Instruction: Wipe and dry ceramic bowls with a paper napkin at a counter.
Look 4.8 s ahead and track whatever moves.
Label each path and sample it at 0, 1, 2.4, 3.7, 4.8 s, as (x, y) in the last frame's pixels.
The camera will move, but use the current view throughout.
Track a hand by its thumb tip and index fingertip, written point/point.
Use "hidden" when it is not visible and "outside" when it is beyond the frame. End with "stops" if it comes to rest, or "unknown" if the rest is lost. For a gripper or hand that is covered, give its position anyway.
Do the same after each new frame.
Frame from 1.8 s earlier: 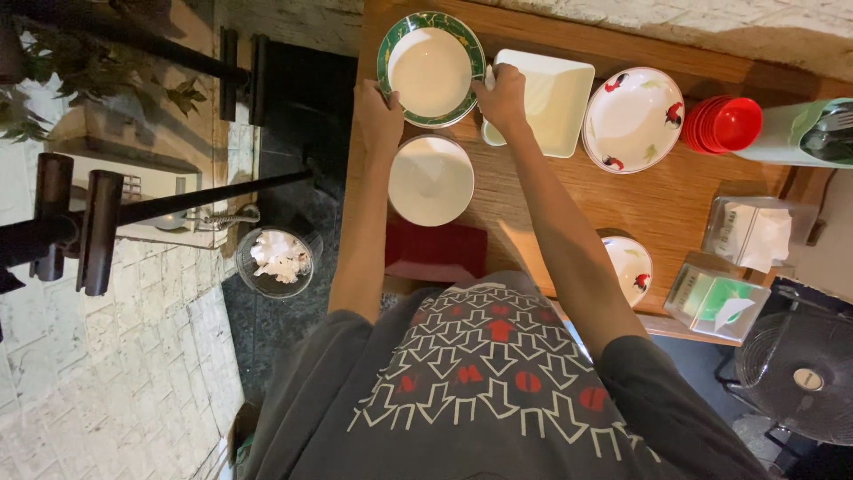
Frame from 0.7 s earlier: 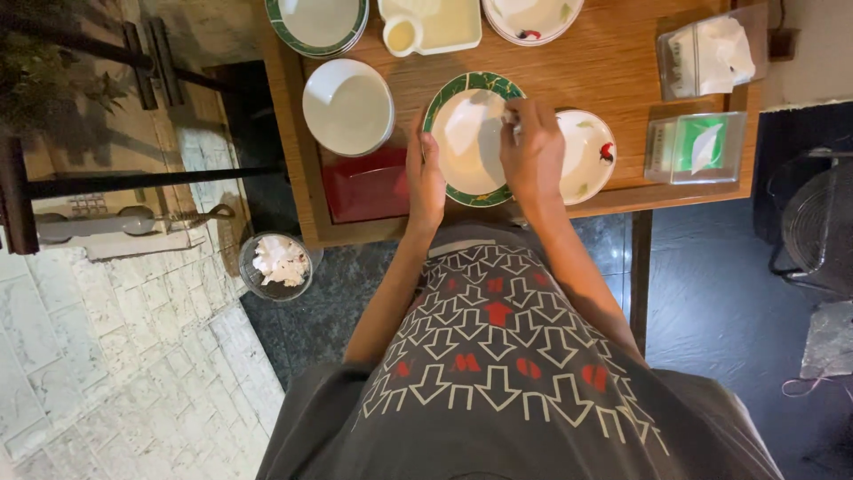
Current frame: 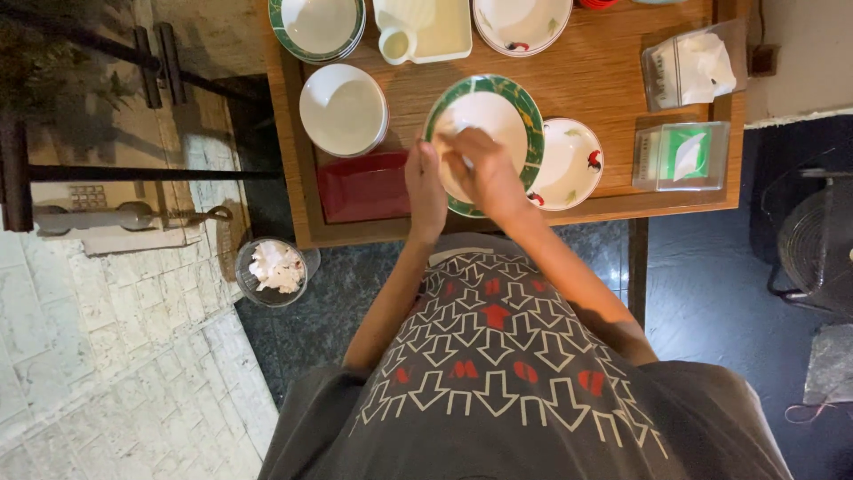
white ceramic bowl with green rim: (484, 141) (447, 120) (435, 114) (454, 94) (404, 111)
crumpled white paper napkin: (464, 157) (436, 165) hidden (405, 110) (419, 135)
left hand: (425, 143)/(430, 116) (387, 133)/(386, 101) (381, 145)/(379, 128) (381, 120)/(408, 117) (340, 141)/(338, 90)
right hand: (440, 158)/(436, 145) (422, 173)/(423, 171) (386, 202)/(380, 144) (391, 210)/(387, 109) (395, 236)/(400, 154)

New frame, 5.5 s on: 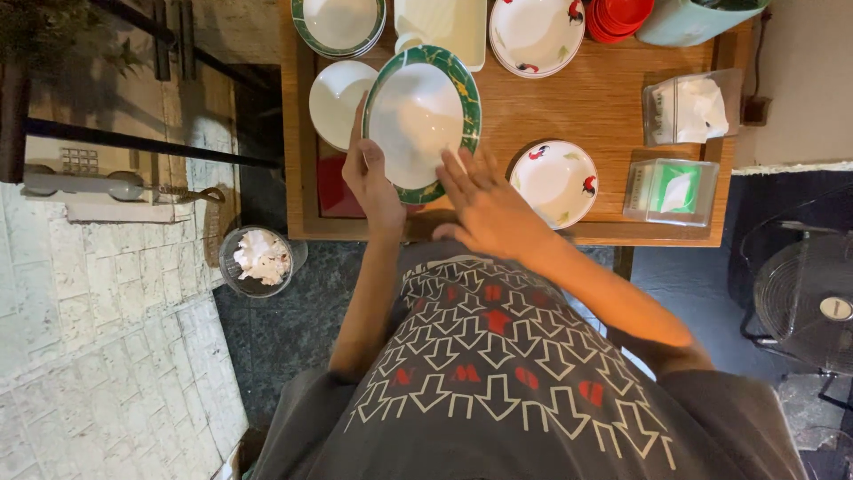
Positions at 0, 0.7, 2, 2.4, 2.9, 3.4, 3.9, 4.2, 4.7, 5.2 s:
white ceramic bowl with green rim: (421, 124) (411, 125) (462, 135) (461, 133) (467, 134) (450, 132) (471, 139) (466, 126) (435, 124) (429, 133)
crumpled white paper napkin: (437, 176) (426, 203) (416, 123) (431, 144) (446, 164) (450, 168) (439, 114) (434, 121) (457, 146) (449, 152)
left hand: (361, 137)/(360, 97) (349, 138)/(353, 100) (391, 153)/(403, 137) (401, 129)/(406, 105) (399, 137)/(414, 123) (383, 129)/(394, 106) (412, 150)/(426, 169) (410, 135)/(414, 160) (370, 121)/(371, 107) (370, 126)/(375, 108)
right hand: (429, 237)/(437, 169) (424, 256)/(414, 185) (420, 225)/(407, 120) (404, 261)/(410, 159) (422, 259)/(425, 172) (420, 250)/(418, 178) (419, 187)/(421, 116) (418, 194)/(404, 135) (423, 209)/(445, 150) (420, 219)/(436, 157)

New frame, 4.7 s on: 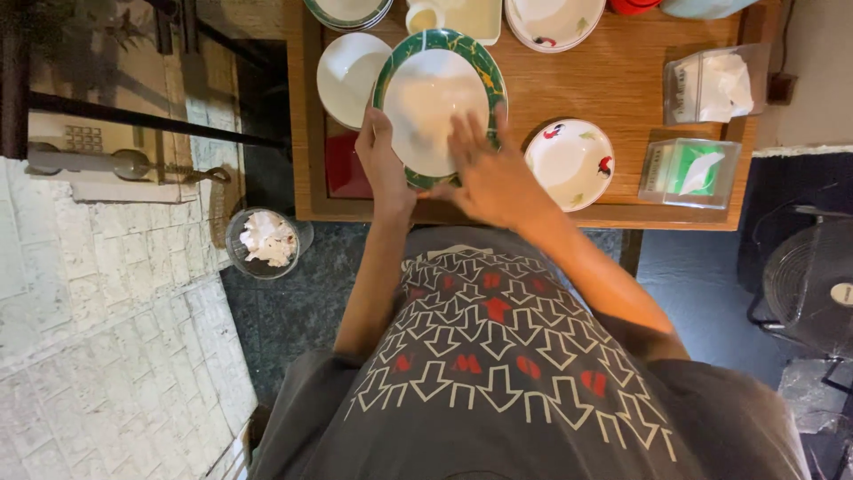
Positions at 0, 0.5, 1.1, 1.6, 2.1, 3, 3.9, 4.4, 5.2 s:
white ceramic bowl with green rim: (440, 108) (434, 117) (437, 114) (448, 125) (441, 134) (442, 130) (441, 120) (434, 118) (427, 111)
crumpled white paper napkin: (462, 131) (454, 137) (457, 143) (478, 155) (489, 98) (453, 77) (437, 114) (447, 73) (445, 72)
left hand: (372, 104)/(373, 90) (372, 110)/(377, 90) (374, 107)/(383, 88) (383, 104)/(358, 83) (417, 135)/(410, 168) (413, 145)/(416, 190) (409, 137)/(410, 182) (401, 137)/(403, 186) (385, 132)/(406, 178)
right hand: (426, 197)/(450, 136) (423, 208)/(441, 142) (434, 208)/(442, 146) (470, 162)/(472, 156) (470, 111)/(477, 78) (455, 166)/(447, 85) (429, 214)/(420, 136) (451, 193)/(442, 86) (439, 187)/(435, 84)

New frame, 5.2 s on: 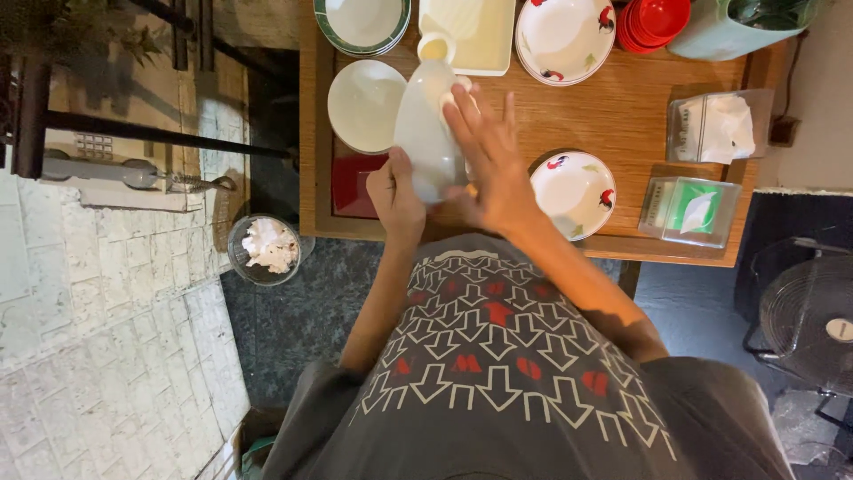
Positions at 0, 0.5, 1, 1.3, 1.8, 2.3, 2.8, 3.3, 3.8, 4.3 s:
white ceramic bowl with green rim: (435, 131) (468, 94) (505, 93) (505, 95) (490, 97) (473, 116) (473, 128) (478, 141) (479, 126) (483, 139)
crumpled white paper napkin: (454, 96) (469, 146) (508, 116) (511, 131) (536, 148) (555, 106) (546, 94) (541, 77) (496, 97) (515, 80)
left hand: (393, 149)/(411, 194) (407, 107)/(439, 132) (433, 117)/(467, 95) (428, 121)/(463, 100) (401, 117)/(430, 98) (389, 125)/(422, 111) (388, 132)/(428, 144) (422, 152)/(445, 181) (425, 133)/(439, 172) (440, 139)/(445, 187)
right hand: (444, 206)/(444, 106) (433, 220)/(441, 164) (479, 178)/(487, 112) (475, 194)/(491, 137) (495, 214)/(533, 142) (514, 188)/(548, 107) (511, 187)/(543, 98) (488, 149)/(522, 78) (443, 206)/(467, 117) (474, 167)/(493, 86)

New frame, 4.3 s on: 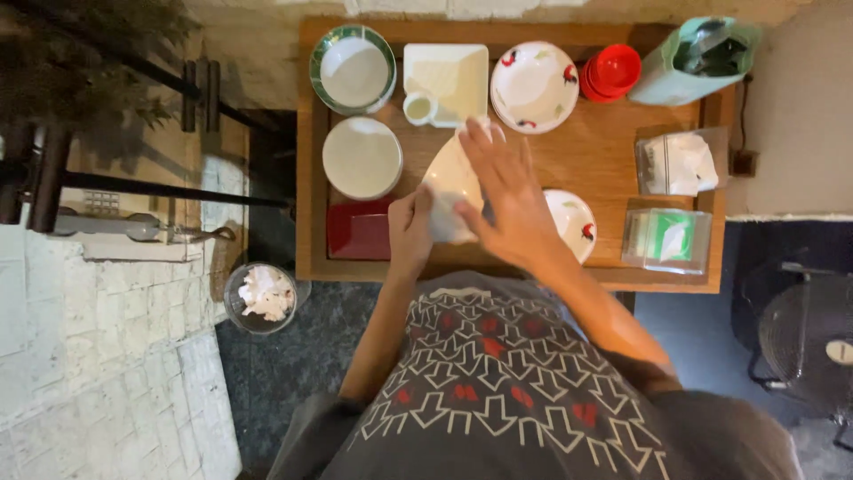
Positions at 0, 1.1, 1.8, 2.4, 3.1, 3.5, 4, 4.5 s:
crumpled white paper napkin: (480, 129) (482, 164) (478, 176) (476, 182) (495, 151) (482, 125) (467, 160) (476, 130)
left hand: (420, 183)/(427, 226) (412, 181)/(425, 220) (384, 156)/(421, 176) (389, 160)/(422, 179) (415, 189)/(431, 220) (419, 193)/(409, 230) (423, 193)/(412, 230) (421, 193)/(416, 232)
right hand: (449, 206)/(461, 135) (438, 264)/(460, 179) (447, 252)/(469, 178) (450, 276)/(456, 200) (467, 224)/(483, 157) (481, 179)/(482, 122) (479, 176)/(464, 166) (493, 159)/(472, 140)

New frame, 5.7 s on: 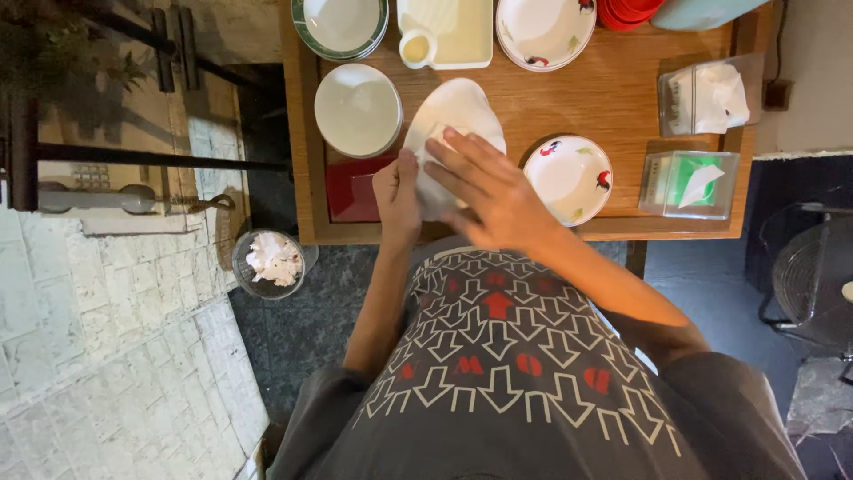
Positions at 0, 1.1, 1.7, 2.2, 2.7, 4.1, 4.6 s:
white ceramic bowl with green rim: (453, 147) (459, 159) (430, 131) (423, 118) (423, 95) (429, 98) (425, 110)
crumpled white paper napkin: (441, 144) (484, 104) (485, 88) (488, 89) (450, 127) (480, 127) (492, 126)
left hand: (402, 153)/(420, 192) (390, 132)/(414, 158) (370, 154)/(388, 134) (350, 145)/(367, 118) (347, 125)/(377, 108) (355, 136)/(379, 116) (346, 143)/(379, 124)
right hand: (432, 222)/(423, 167) (497, 185)/(482, 118) (468, 161)/(491, 95) (444, 165)/(488, 108) (392, 222)/(434, 139) (437, 201)/(468, 136) (458, 195)/(483, 137)

